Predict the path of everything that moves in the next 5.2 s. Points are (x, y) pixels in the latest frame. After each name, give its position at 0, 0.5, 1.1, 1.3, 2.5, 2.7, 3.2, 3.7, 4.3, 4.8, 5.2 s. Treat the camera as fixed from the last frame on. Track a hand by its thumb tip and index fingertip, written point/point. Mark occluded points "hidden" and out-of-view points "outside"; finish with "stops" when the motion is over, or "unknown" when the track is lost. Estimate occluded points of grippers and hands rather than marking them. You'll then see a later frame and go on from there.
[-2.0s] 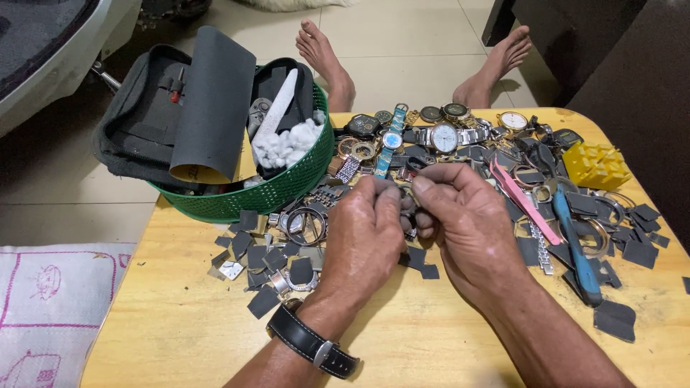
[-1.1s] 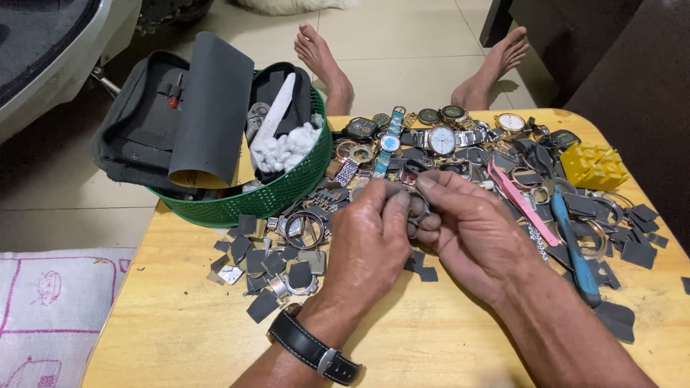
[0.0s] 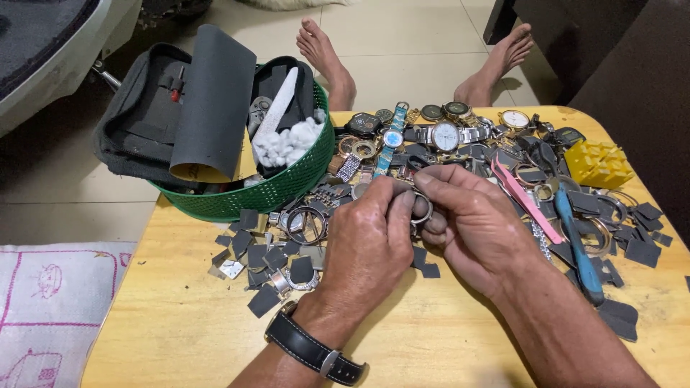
silver ring-shaped watch case: (417, 207) (412, 202) (406, 204) (395, 197) (405, 200) (411, 205) (408, 199) (406, 200) (404, 195) (409, 198) (411, 201)
left hand: (409, 201)/(411, 205) (402, 197)/(405, 198) (396, 196)/(401, 200) (384, 190)/(390, 188) (393, 194)/(399, 199) (399, 197)/(405, 202) (397, 191)/(402, 195) (396, 194)/(402, 194) (396, 191)/(402, 194) (398, 194)/(404, 195) (400, 194)/(407, 201)
right hand: (428, 177)/(421, 176) (426, 178)/(420, 175) (418, 184)/(418, 175) (413, 189)/(411, 192) (420, 183)/(414, 184) (422, 181)/(417, 184) (427, 178)/(422, 187) (424, 183)/(419, 185) (431, 193)/(418, 180) (429, 196)/(413, 176) (431, 190)/(421, 181)

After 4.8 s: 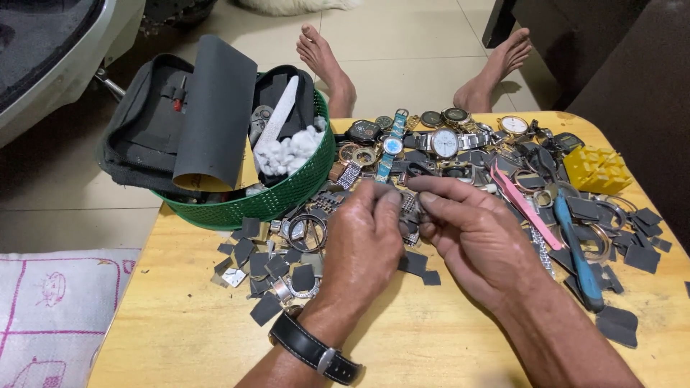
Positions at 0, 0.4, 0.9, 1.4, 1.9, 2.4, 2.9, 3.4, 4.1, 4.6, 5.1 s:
silver ring-shaped watch case: (408, 205) (410, 207) (414, 211) (416, 212) (409, 202) (406, 205) (405, 202) (407, 200) (408, 201) (420, 195) (414, 202)
left hand: (397, 201)/(403, 202) (398, 201)/(406, 208) (402, 205)/(408, 211) (408, 208)/(415, 212) (396, 196)/(405, 199) (400, 200)/(404, 199) (395, 195)/(404, 191) (399, 197)/(398, 191) (399, 197)/(404, 192) (412, 194)/(410, 216) (408, 204)/(408, 217)
right hand: (428, 203)/(412, 183) (429, 197)/(419, 187) (431, 199)/(421, 183) (434, 196)/(423, 181) (432, 201)/(425, 187) (425, 205)/(418, 189) (420, 203)/(417, 192) (422, 201)/(419, 189) (425, 198)/(417, 187) (434, 189)/(427, 181) (424, 202)/(414, 185)

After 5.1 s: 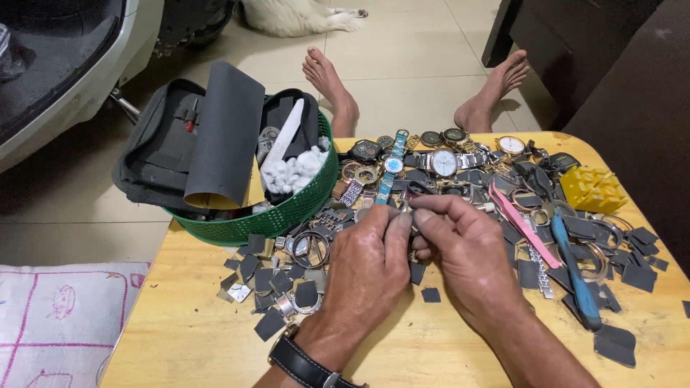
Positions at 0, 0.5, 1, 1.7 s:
left hand: (406, 223)/(406, 236) (408, 234)/(406, 247) (410, 237)/(410, 246) (411, 239)/(411, 248)

